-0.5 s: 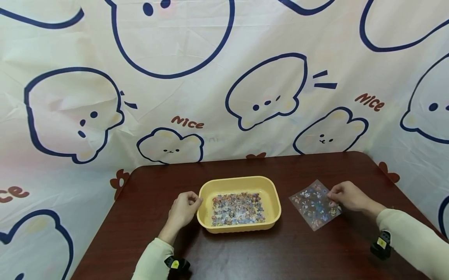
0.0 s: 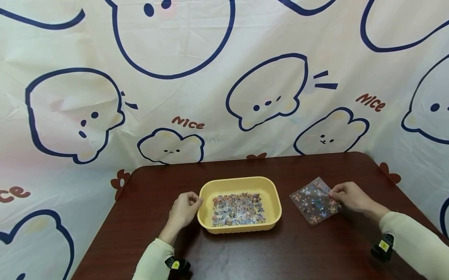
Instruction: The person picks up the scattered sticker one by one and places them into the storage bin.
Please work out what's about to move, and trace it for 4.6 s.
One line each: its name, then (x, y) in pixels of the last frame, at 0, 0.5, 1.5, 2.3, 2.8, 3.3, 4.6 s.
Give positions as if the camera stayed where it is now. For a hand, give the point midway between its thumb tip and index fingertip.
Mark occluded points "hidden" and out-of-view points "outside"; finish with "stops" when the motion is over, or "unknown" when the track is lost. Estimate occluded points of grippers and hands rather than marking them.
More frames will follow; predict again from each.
clear sticker sheet: (316, 201) (315, 197) (308, 190) (296, 192) (286, 193) (278, 195) (261, 197)
right hand: (325, 197) (325, 192) (319, 185) (306, 186) (295, 188) (286, 190) (266, 192)

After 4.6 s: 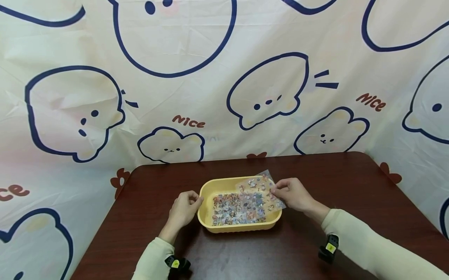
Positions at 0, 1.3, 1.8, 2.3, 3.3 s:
clear sticker sheet: (261, 196) (247, 205) (245, 206) (242, 207) (240, 207)
right hand: (267, 191) (254, 197) (252, 199) (255, 203) (248, 205)

